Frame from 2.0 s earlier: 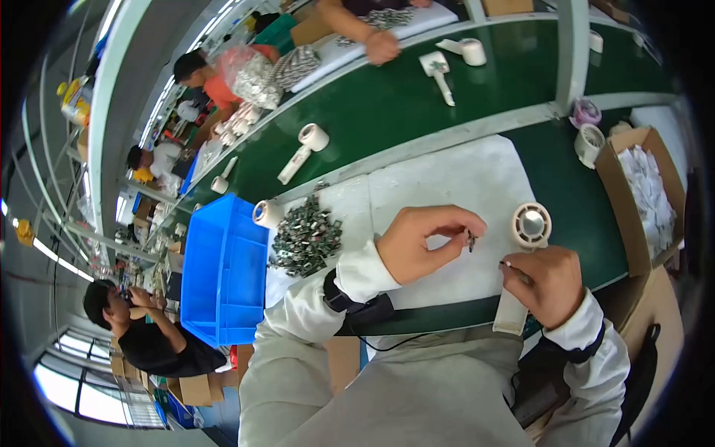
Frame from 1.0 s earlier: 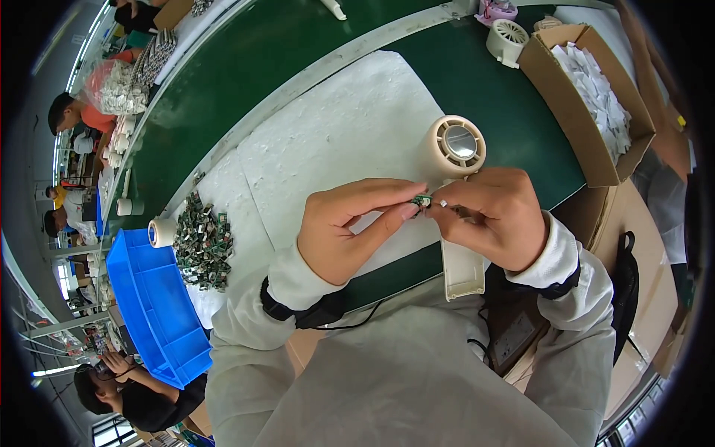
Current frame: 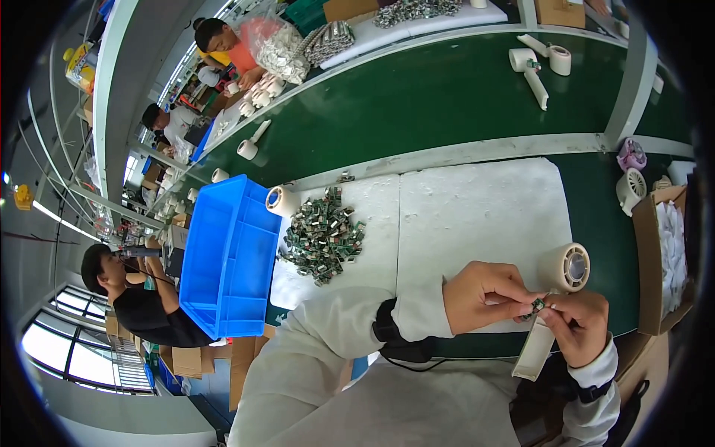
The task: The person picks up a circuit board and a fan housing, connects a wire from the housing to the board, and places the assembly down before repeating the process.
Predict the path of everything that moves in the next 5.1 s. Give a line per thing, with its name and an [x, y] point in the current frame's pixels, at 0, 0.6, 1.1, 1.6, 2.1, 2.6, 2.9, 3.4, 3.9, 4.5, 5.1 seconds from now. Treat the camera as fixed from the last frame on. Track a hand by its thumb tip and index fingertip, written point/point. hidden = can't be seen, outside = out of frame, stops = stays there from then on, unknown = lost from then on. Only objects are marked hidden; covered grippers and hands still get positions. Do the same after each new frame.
cream handheld fan housing: [560, 285] [562, 268] [560, 268] [560, 269] [560, 265] [559, 268] [561, 265] [566, 264] [565, 259] [582, 267] [596, 268]
small green circuit board: [536, 305] [532, 284] [525, 281] [525, 282] [524, 281] [523, 279] [526, 279] [533, 286] [532, 284] [552, 279] [541, 277]
left hand: [519, 312]/[538, 303] [520, 291]/[533, 274] stops
right hand: [541, 315]/[545, 307] [549, 299]/[553, 288] [535, 308]/[538, 294] [532, 311]/[535, 300] [526, 316]/[526, 299] [541, 302]/[546, 290] [538, 304]/[545, 292] [548, 297]/[554, 289] [546, 298]/[549, 287] [553, 300]/[557, 290] [552, 290]/[554, 278]

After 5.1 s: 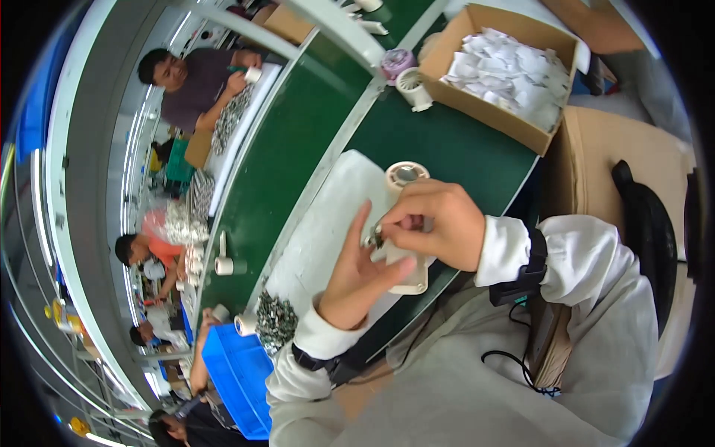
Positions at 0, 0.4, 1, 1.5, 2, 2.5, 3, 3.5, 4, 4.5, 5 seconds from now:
cream handheld fan housing: [407, 188] [305, 155] [258, 121] stops
cream handheld fan housing: [223, 263] [223, 263] [223, 263] [233, 244] [287, 196] [423, 196] [414, 190] [406, 199] [410, 205] [439, 189] [438, 190]
left hand: [408, 257]/[376, 197] [237, 164]/[262, 163] [145, 225]/[161, 229] [232, 242]/[222, 248] [272, 222]/[266, 193] [377, 225]/[369, 211] [395, 248]/[378, 251] [369, 252]/[365, 252] [376, 266]/[367, 265] [278, 271]/[273, 269] [291, 319]/[285, 310]
right hand: [395, 236]/[392, 226] [379, 227]/[372, 201] [406, 231]/[391, 218] [443, 183]/[408, 188] [430, 176]/[406, 165] [419, 226]/[398, 178] [409, 237]/[383, 212] [394, 240]/[390, 231] [396, 251]/[392, 244] [406, 254]/[398, 247] [410, 251]/[402, 245]

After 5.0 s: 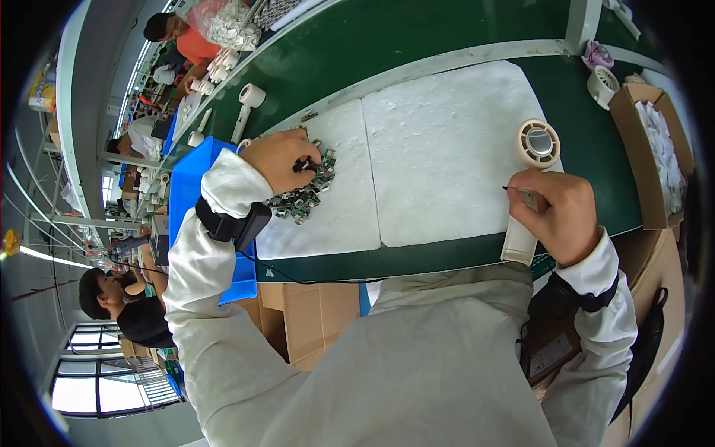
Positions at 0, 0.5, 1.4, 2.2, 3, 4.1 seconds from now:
small green circuit board: [305, 164] [343, 149] [504, 166] [506, 185] [511, 176] [517, 172]
left hand: [311, 178]/[310, 164] [346, 166]/[352, 150] [497, 176]/[507, 154] [490, 195]/[510, 176] [499, 184]/[512, 169] [505, 178]/[513, 164]
right hand: [518, 199]/[517, 187] [521, 199]/[520, 191] [529, 191]/[528, 179] [528, 199]/[526, 186] [525, 193]/[524, 180] [530, 186]/[532, 172]

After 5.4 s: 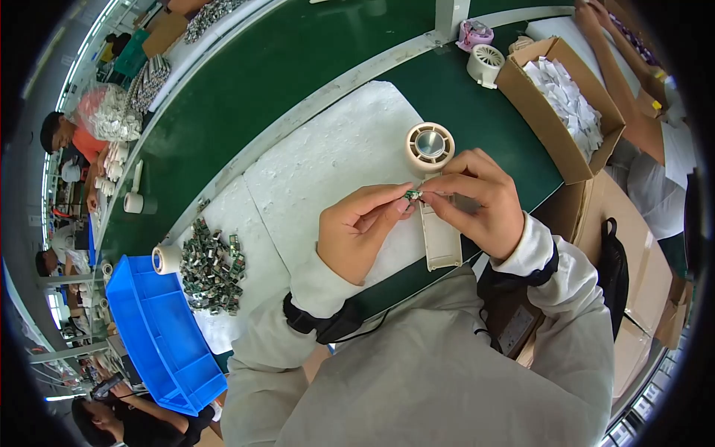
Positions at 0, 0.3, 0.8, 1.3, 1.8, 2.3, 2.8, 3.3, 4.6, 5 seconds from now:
cream handheld fan housing: [432, 168] [435, 162] [458, 178] [477, 181] [476, 189] [294, 66] outside stops
cream handheld fan housing: [134, 199] [134, 199] [134, 199] [134, 199] [134, 199] [134, 199] [134, 199] [134, 199] [176, 67] [421, 208]
left hand: [402, 206]/[409, 184] [396, 210]/[406, 189] [398, 221]/[413, 195] [407, 218]/[423, 190] [421, 226]/[410, 164] [249, 79]/[264, 76] [181, 63]/[198, 78] [126, 107]/[138, 120] [199, 122]/[184, 102] [371, 201]/[399, 173]
right hand: [435, 201]/[431, 187] [435, 205]/[431, 193] [433, 215]/[432, 203] [432, 213]/[432, 203] [434, 212]/[433, 200] [446, 195]/[438, 183] [434, 213]/[426, 202] [427, 214]/[424, 203] [432, 207]/[435, 209] [426, 212]/[424, 145]

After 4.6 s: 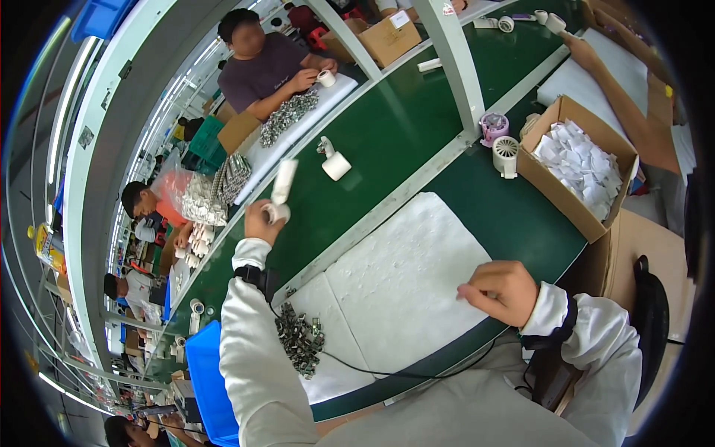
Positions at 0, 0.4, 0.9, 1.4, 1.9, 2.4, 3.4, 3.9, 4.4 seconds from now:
cream handheld fan housing: [279, 201] [445, 291] [439, 283] [472, 284] [473, 285] [473, 289] [477, 278] stops
left hand: [284, 220]/[270, 202] [422, 290]/[441, 267] [422, 306]/[407, 298] [449, 311]/[434, 306] [442, 312]/[437, 307] [442, 321]/[437, 315] [295, 287]/[284, 274] [293, 280]/[287, 280] [345, 275]/[350, 256]
right hand: [469, 290]/[473, 291] [462, 295]/[457, 243] [456, 317]/[440, 286] [461, 310]/[455, 295] [467, 314]/[464, 304] [464, 313]/[463, 305] [474, 305]/[471, 298] [467, 313]/[465, 304] [469, 315]/[466, 306]

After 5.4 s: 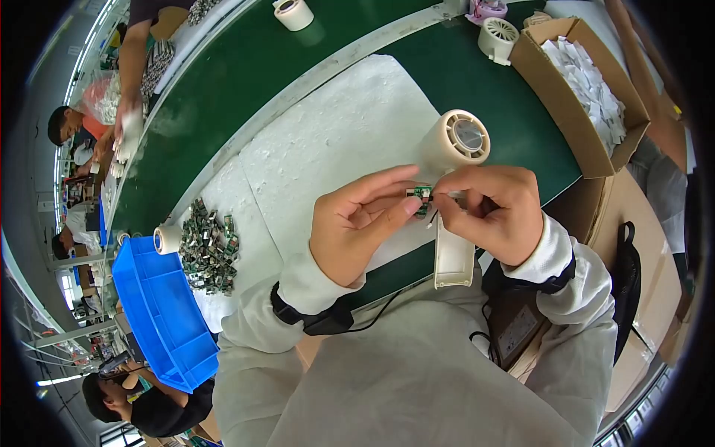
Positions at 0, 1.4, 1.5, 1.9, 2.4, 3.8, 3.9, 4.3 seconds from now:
small green circuit board: [420, 198] [422, 198] [421, 197] [420, 196] [419, 190] [440, 194] [436, 193] [434, 208]
left hand: [409, 209]/[418, 181] [407, 206]/[419, 185] [408, 206]/[420, 185] [409, 202]/[419, 183] [407, 196]/[417, 176] [414, 216]/[434, 189] [406, 212]/[428, 188] [446, 227]/[432, 157]
right hand: [451, 205]/[445, 196] [441, 231]/[431, 217] [439, 231]/[430, 216] [442, 219]/[436, 205] [446, 196]/[443, 182] [449, 215]/[451, 204] [447, 212]/[449, 200] [463, 198]/[458, 185]

